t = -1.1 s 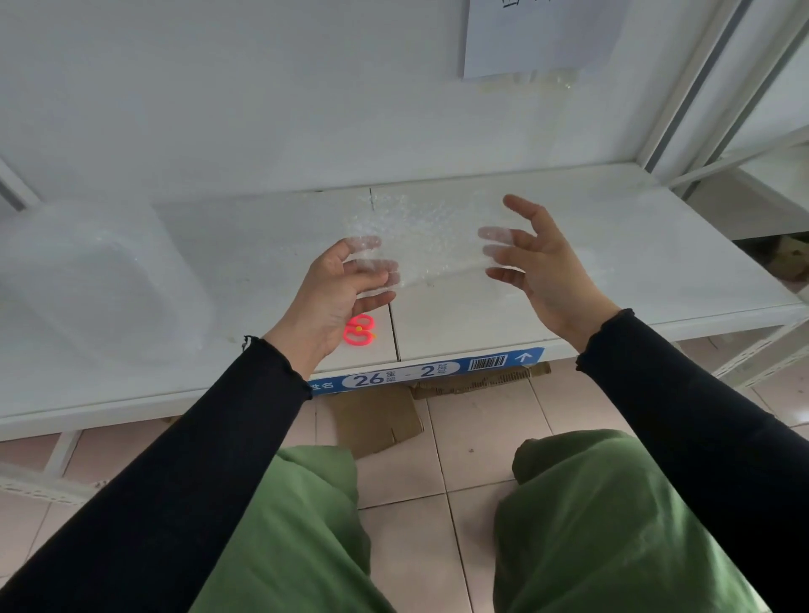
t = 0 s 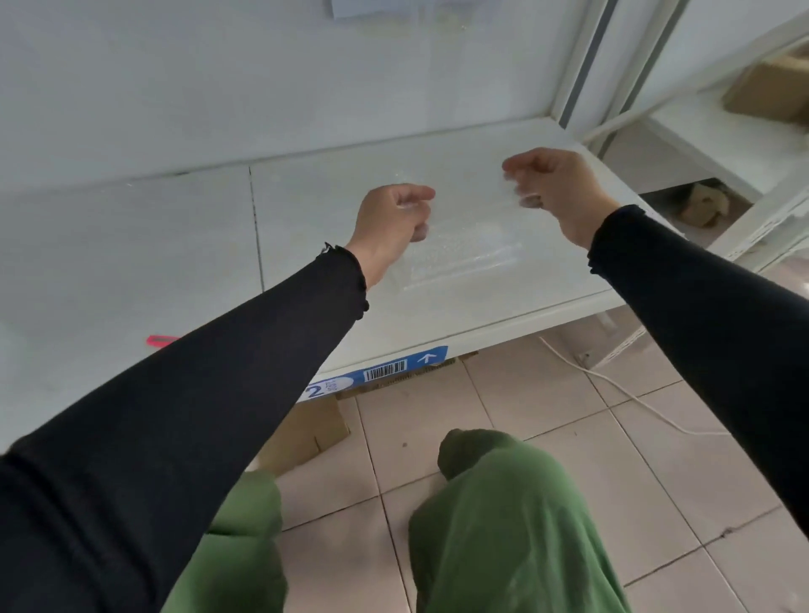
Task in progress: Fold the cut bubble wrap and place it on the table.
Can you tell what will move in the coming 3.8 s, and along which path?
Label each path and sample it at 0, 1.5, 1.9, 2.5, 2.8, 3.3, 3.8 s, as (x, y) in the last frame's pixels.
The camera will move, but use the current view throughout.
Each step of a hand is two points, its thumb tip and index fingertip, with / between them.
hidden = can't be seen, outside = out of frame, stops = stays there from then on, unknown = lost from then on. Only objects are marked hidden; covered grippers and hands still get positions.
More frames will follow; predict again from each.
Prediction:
cut piece of clear bubble wrap: (461, 217) (453, 257) (454, 260) (454, 259) (453, 256) (411, 192) (377, 146)
left hand: (419, 210)/(428, 200) (442, 264)/(435, 234) (444, 268)/(435, 238) (420, 261)/(382, 238) (420, 273)/(394, 260) (370, 181)/(352, 148) (347, 153)/(338, 127)
right hand: (520, 181)/(507, 170) (474, 252)/(472, 228) (472, 258)/(476, 230) (493, 234)/(512, 245) (485, 252)/(499, 248) (451, 171)/(458, 151) (415, 143)/(406, 133)

